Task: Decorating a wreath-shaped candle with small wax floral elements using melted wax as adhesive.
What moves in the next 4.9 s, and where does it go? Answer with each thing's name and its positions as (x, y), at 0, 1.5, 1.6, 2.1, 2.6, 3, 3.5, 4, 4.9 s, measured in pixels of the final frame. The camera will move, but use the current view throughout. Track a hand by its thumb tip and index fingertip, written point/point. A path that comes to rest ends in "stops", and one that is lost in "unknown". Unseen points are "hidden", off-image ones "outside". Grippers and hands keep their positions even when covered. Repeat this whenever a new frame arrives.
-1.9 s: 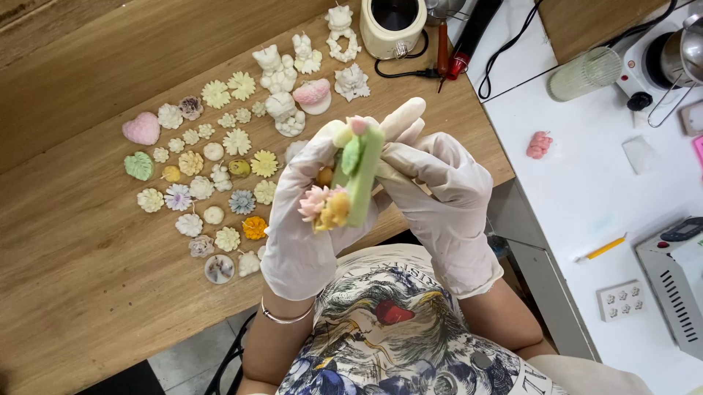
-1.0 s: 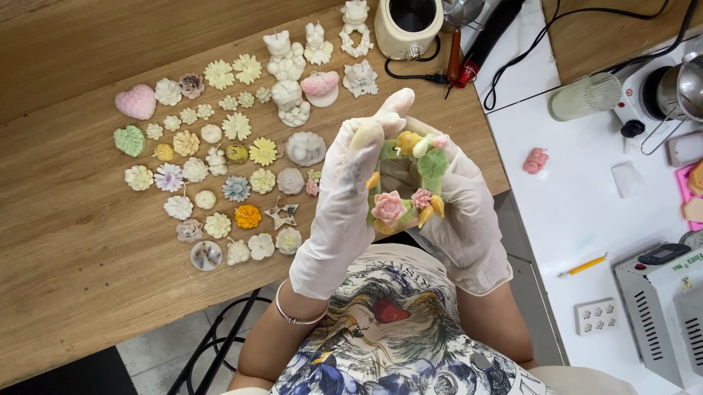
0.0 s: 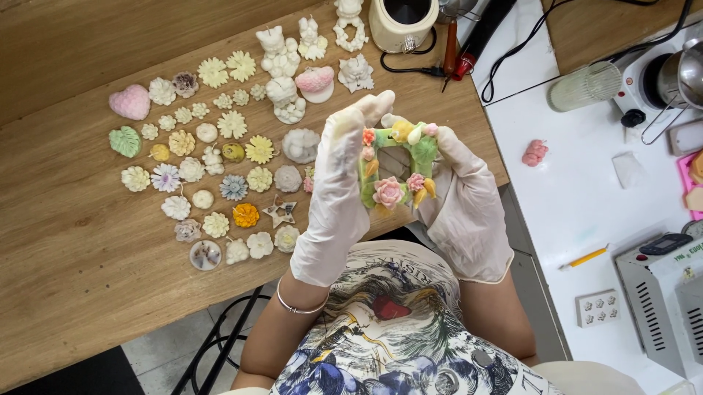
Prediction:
green floral wreath candle: (399, 165) (403, 161) (403, 162) (400, 162) (374, 142) (356, 174) (350, 191) (407, 153) (407, 138)
left hand: (349, 129)/(372, 102) (369, 150)/(390, 136) (370, 149)/(391, 135) (374, 152)/(388, 136) (333, 115)/(363, 113) (332, 136)/(354, 128) (333, 151)/(356, 149) (378, 127)/(397, 114) (387, 136)/(398, 109)
right hand: (447, 132)/(415, 126) (454, 134)/(432, 125) (455, 137)/(430, 127) (451, 136)/(418, 127) (478, 133)/(448, 120) (477, 148)/(450, 135) (469, 154)/(441, 139) (516, 142)/(482, 124) (416, 175)/(413, 117)

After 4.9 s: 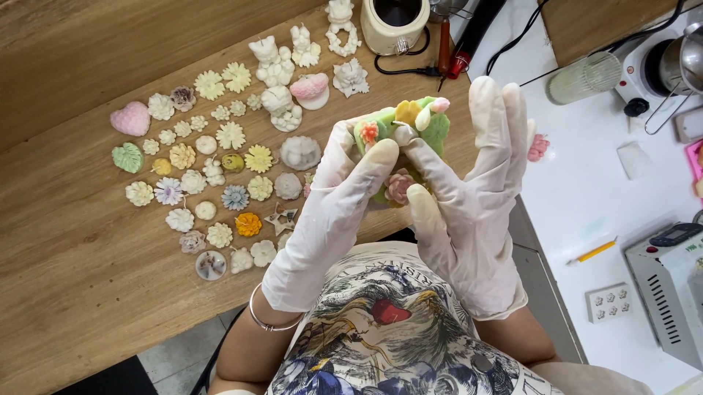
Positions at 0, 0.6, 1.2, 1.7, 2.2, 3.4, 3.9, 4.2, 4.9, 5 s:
green floral wreath candle: (402, 148) (543, 175) (575, 324) outside outside outside (633, 113) (586, 121) (625, 104) (690, 81)
left hand: (382, 149)/(392, 120) (390, 158)/(411, 133) (429, 220)/(439, 212) (506, 266)/(508, 256) (554, 252)/(559, 245) (580, 128)/(556, 133) (524, 130)/(513, 133) (504, 135)/(497, 133) (517, 143)/(500, 110) (547, 139)/(535, 89)
right hand: (414, 185)/(406, 128) (459, 233)/(459, 193) (528, 322)/(533, 315) (626, 333)/(614, 320) (642, 289)/(613, 276) (640, 137)/(609, 136) (640, 148)/(601, 141) (655, 166)/(632, 163) outside outside

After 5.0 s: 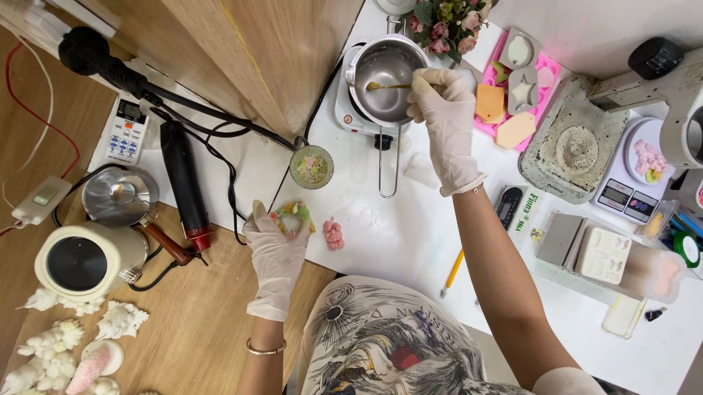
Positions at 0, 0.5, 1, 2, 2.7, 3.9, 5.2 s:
ribbed glass of wax scraps: (311, 167) (313, 165) (343, 194) (361, 209) (364, 208) (348, 198) (370, 208)
long gold spoon: (401, 87) (430, 104) (370, 189) (383, 214) (389, 215) (427, 100) (389, 209)
left hand: (306, 221)/(253, 202) (347, 180)/(288, 149) (355, 206)/(324, 168) (384, 216)/(346, 177) (383, 216)/(350, 178) (359, 215)/(332, 170) (386, 216)/(356, 176)
right hand: (418, 76)/(419, 78) (454, 116)/(441, 104) (386, 206)/(381, 196) (401, 227)/(399, 221) (408, 223)/(402, 220) (438, 108)/(429, 101) (391, 217)/(382, 201)

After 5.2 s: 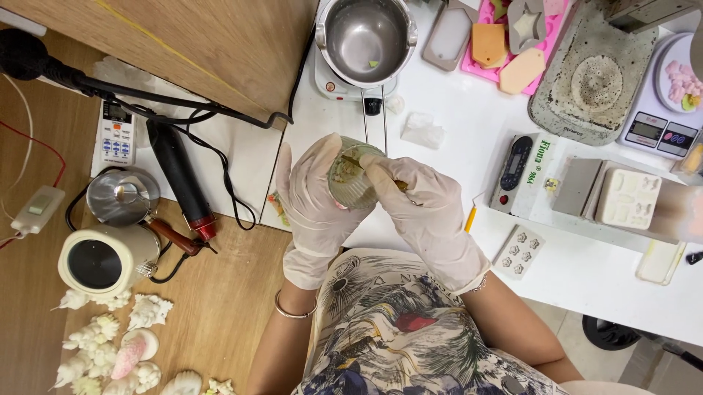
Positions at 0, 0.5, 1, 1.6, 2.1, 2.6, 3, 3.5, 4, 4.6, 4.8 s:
ribbed glass of wax scraps: (354, 174) (348, 166) (327, 162) (341, 164) (358, 176) (358, 175) (358, 175) (357, 176) (354, 176) stops
long gold spoon: (376, 173) (386, 160) (409, 61) (404, 178) (377, 174) (378, 181) (375, 179) (379, 176) (387, 176) (390, 170) (390, 171)
left hand: (377, 181)/(334, 143) (369, 180)/(324, 135) (354, 180)/(300, 138) (368, 172)/(313, 135) (384, 178)/(335, 144) (381, 180)/(336, 142) (385, 180)/(336, 142) (383, 186)/(336, 147) (378, 186)/(333, 149) stops
right hand: (379, 181)/(367, 166) (413, 157)/(396, 155) (429, 65)/(418, 62) (437, 195)/(429, 195) (385, 180)/(382, 172) (383, 187)/(384, 185) (381, 187)/(373, 177) (386, 184)/(374, 174) (401, 175)/(388, 172) (412, 166)/(392, 164) (413, 163)/(394, 163)

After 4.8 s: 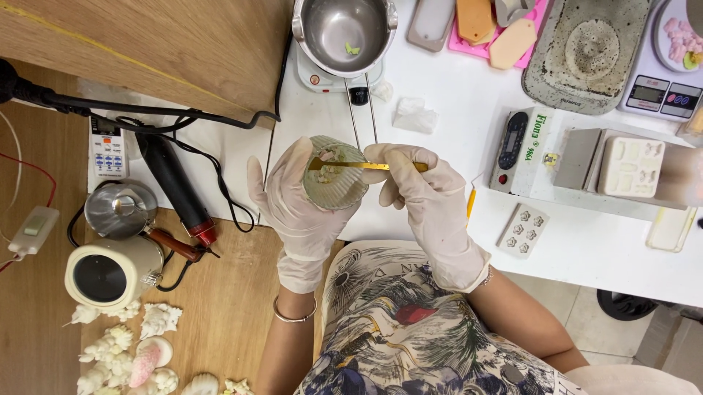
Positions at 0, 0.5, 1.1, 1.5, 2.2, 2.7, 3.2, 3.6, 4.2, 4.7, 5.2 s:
ribbed glass of wax scraps: (334, 174) (316, 166) (325, 168) (343, 174) (336, 169) (324, 177) (318, 184) (301, 189) (311, 186) (306, 187) (304, 186)
long gold spoon: (368, 166) (414, 92) (372, 172) (354, 178) (405, 161) (418, 85) (332, 183) stops
left hand: (362, 181)/(306, 149) (351, 181)/(288, 145) (355, 175)/(294, 142) (372, 179)/(316, 147) (365, 180)/(308, 144) (354, 193)/(301, 156) (348, 199)/(296, 162) (337, 194)/(310, 190) (346, 200)/(295, 168) (339, 198)/(296, 172) (339, 192)/(310, 189)
right hand: (394, 155)/(376, 157) (481, 67)/(447, 77) (421, 151)/(408, 151) (373, 182)/(351, 166) (454, 134)/(430, 138) (449, 89)/(433, 81) (442, 98)/(429, 95) (372, 99)/(361, 100) (374, 99)/(349, 104) stops

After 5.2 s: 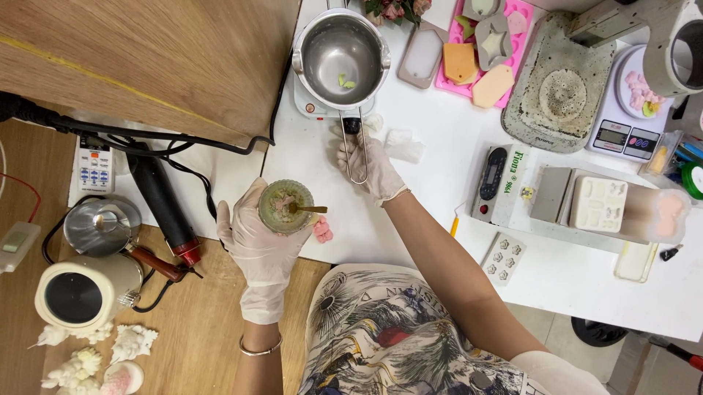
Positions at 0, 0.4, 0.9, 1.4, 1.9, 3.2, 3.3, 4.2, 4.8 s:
ribbed glass of wax scraps: (286, 206) (290, 203) (296, 190) (294, 179) (296, 178) (317, 191) (320, 192) (318, 195) (324, 192)
long gold spoon: (308, 208) (308, 208) (308, 208) (308, 208) (308, 208) (319, 202) (317, 207) (328, 208) (329, 209)
left hand: (319, 213)/(291, 209) (320, 214)/(276, 186) (325, 203)/(277, 172) (325, 188)/(296, 177) (324, 187)/(279, 162) (346, 204)/(291, 176) (349, 202)/(305, 168) (355, 200)/(319, 171) (356, 203)/(300, 174)
right hand: (358, 126)/(335, 130) (359, 127)/(335, 131) (370, 128)/(345, 140) (364, 144)/(345, 153) (370, 152)/(349, 156) (355, 241)/(333, 215) (355, 242)/(334, 218) (378, 245)/(362, 223) (367, 244)/(353, 219)

